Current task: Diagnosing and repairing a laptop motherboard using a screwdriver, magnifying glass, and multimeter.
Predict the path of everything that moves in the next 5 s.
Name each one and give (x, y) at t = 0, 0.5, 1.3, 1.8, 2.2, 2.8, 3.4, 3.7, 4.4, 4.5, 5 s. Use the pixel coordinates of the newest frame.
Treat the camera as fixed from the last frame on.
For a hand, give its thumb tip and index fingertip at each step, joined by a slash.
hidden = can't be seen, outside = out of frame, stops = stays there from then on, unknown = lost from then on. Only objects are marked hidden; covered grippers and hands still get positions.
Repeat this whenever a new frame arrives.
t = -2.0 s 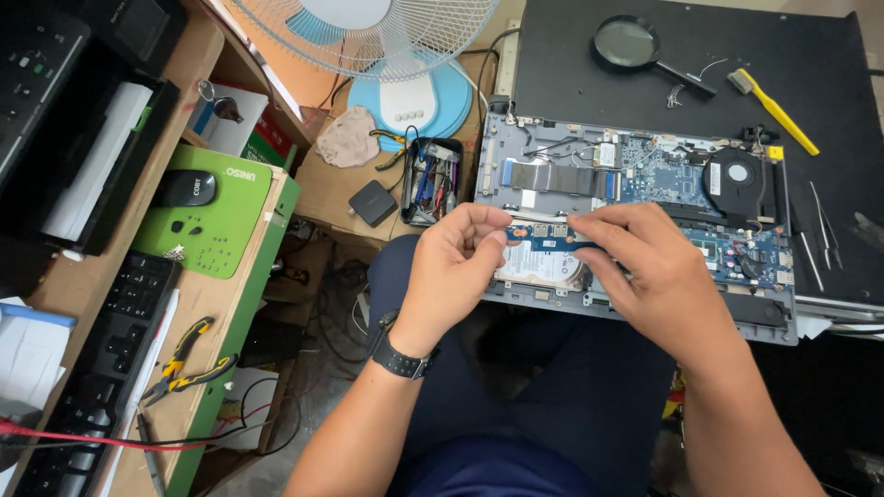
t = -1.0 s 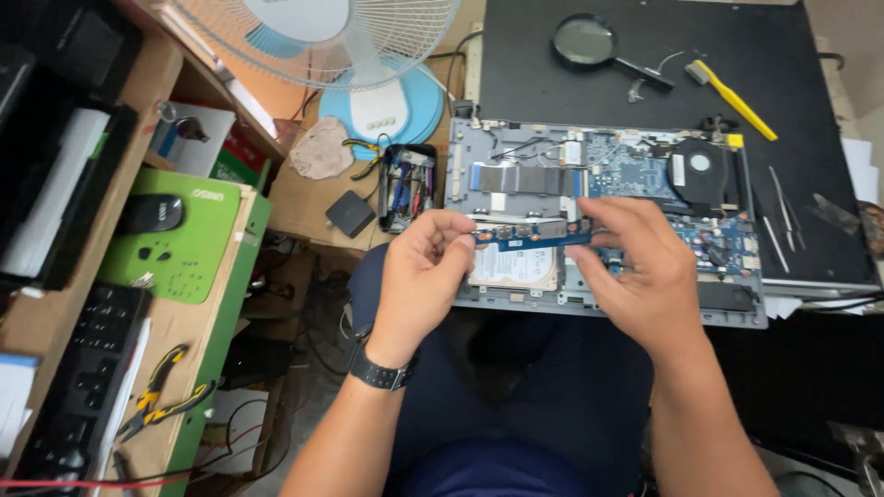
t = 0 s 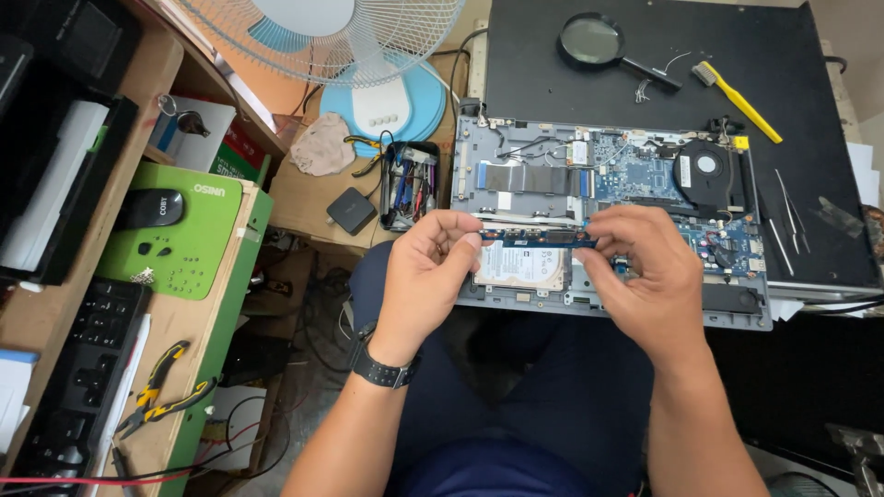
small blue circuit board: (536, 237) (537, 239) (540, 232) (543, 233) (540, 236) (534, 251) (521, 258) (528, 259) stops
left hand: (471, 239)/(479, 225) (474, 242)/(482, 228) (473, 233)/(479, 223) (477, 237)/(483, 227) (477, 251)/(483, 239) (476, 257)/(483, 252) (451, 276)/(428, 317) (387, 330)/(384, 317) outside outside outside
right hand: (584, 249)/(590, 224) (585, 246)/(589, 227) (591, 240)/(586, 209) (594, 236)/(588, 206) (591, 238)/(584, 206) (586, 242)/(576, 220) (535, 267)/(530, 266) (450, 325)/(444, 312) (219, 455)/(203, 448) (225, 454)/(206, 447) (219, 451)/(195, 427)

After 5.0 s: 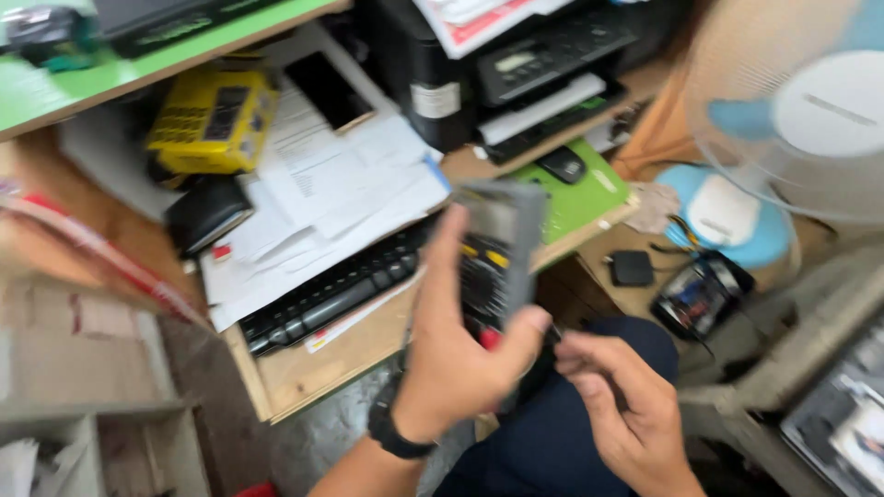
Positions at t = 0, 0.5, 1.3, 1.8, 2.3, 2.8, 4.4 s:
grey digital multimeter: (490, 269) (784, 360) (852, 373) (865, 381) (878, 389) (866, 380) outside
left hand: (533, 311)/(459, 213) (760, 396)/(744, 300) (743, 311)/(807, 341) (753, 322)/(816, 349) (759, 316)/(829, 355) (754, 325)/(762, 325) (883, 381)/(880, 356)
right hand: (585, 376)/(568, 342) (749, 421)/(781, 374) (820, 410)/(833, 400) (794, 399)/(822, 398) (839, 423)/(854, 405) (812, 401)/(832, 399) (845, 470)/outside

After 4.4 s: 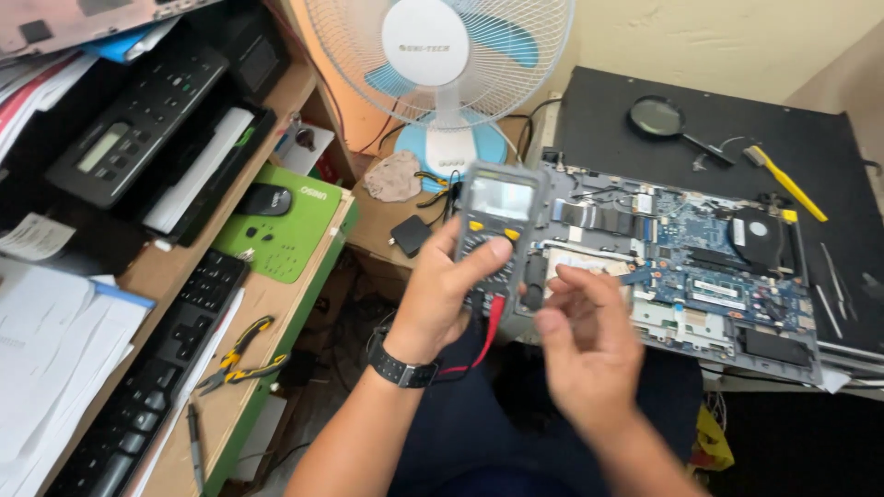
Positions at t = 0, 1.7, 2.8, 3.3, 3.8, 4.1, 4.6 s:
grey digital multimeter: (495, 237) (603, 103) stops
red test probe with lead: hidden hidden (495, 336) (504, 295) (506, 341) (516, 352) (573, 335)
black test probe with lead: (195, 445) hidden hidden (513, 344) (525, 374) (529, 369) (560, 373)
left hand: (506, 244)/(506, 223) (618, 98)/(571, 113) (483, 263)/(496, 275) (460, 202)/(460, 196) (488, 292)/(528, 294) (525, 341)/(543, 287) (553, 354)/(580, 322)
right hand: (534, 317)/(554, 278) (468, 342)/(439, 307) (503, 223)/(515, 225) (509, 348)/(495, 354) (509, 360)/(499, 357) (529, 363)/(520, 358) (565, 351)/(563, 334)

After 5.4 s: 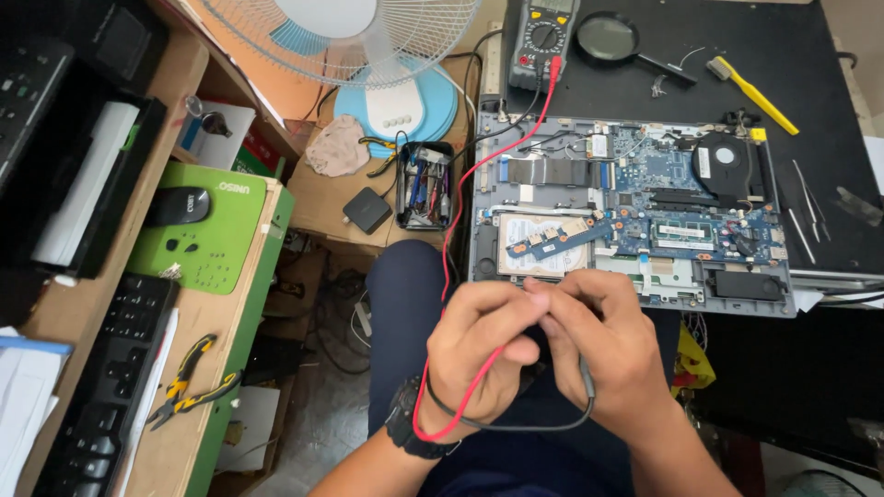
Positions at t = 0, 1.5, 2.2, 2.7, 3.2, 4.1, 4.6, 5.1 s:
red test probe with lead: (514, 331) (529, 336) (490, 289) (518, 333) (549, 364) (648, 330) (645, 297) (647, 298)
black test probe with lead: (580, 362) (649, 344) (628, 319) (636, 330) (659, 334) (630, 371) (655, 344) (661, 344)
left hand: (526, 347)/(539, 300) (538, 325)/(550, 301) (520, 293)/(519, 279) (557, 318)/(562, 305) (562, 320)/(594, 307) (587, 314)/(612, 305) (585, 306)/(591, 293) (576, 303)/(587, 291)
right hand: (555, 312)/(539, 282) (681, 326)/(602, 313) (574, 296)/(569, 292) (579, 338)/(581, 313) (616, 374)/(601, 329) (609, 328)/(595, 283) (615, 303)/(613, 273) (621, 302)/(623, 269)

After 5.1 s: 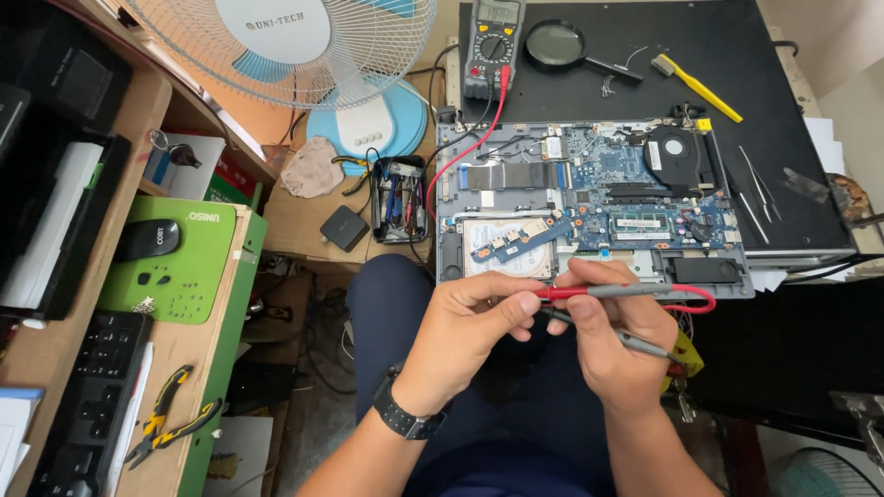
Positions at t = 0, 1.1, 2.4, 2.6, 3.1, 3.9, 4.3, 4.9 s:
small blue circuit board: (521, 242) (521, 242) (537, 225) (509, 198) (508, 195) (501, 190) stops
red test probe with lead: (601, 291) (618, 274) (645, 250) (639, 257) (611, 248) (591, 247) (588, 250) (584, 251)
black test probe with lead: (617, 335) (635, 318) (652, 297) (651, 304) (622, 294) (606, 289) (599, 292) (595, 291)
left hand: (536, 303)/(546, 290) (544, 285)/(548, 290) (519, 246)/(522, 229) (521, 239)/(519, 214) (508, 235)/(481, 167) (500, 240)/(513, 221) stops
right hand: (576, 298)/(577, 265) (589, 284)/(600, 256) (625, 252)/(629, 237) (620, 256)/(627, 243) (588, 250)/(591, 237) (566, 249)/(571, 239) (560, 251)/(566, 240) (556, 252)/(565, 242)

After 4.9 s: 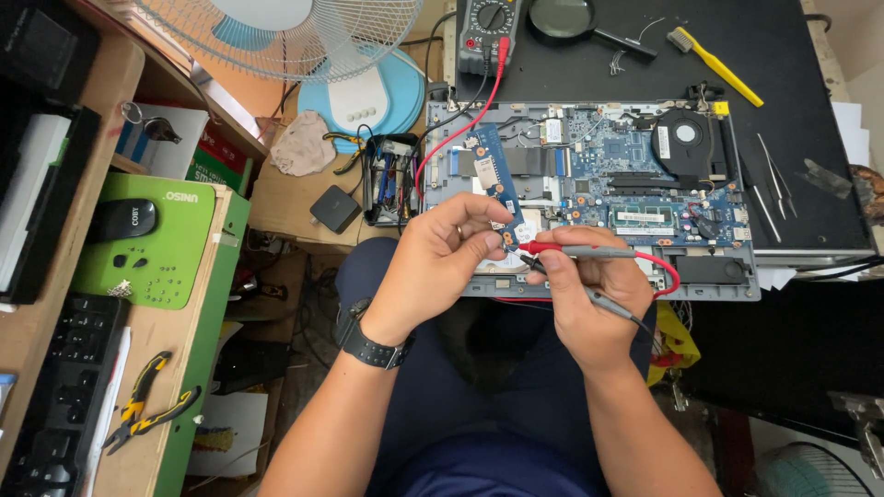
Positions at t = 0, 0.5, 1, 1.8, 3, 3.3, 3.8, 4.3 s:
left hand: (492, 236)/(505, 216) (493, 235)/(506, 215) (493, 235)/(506, 215) (494, 237)/(507, 216) (489, 253)/(514, 210) stops

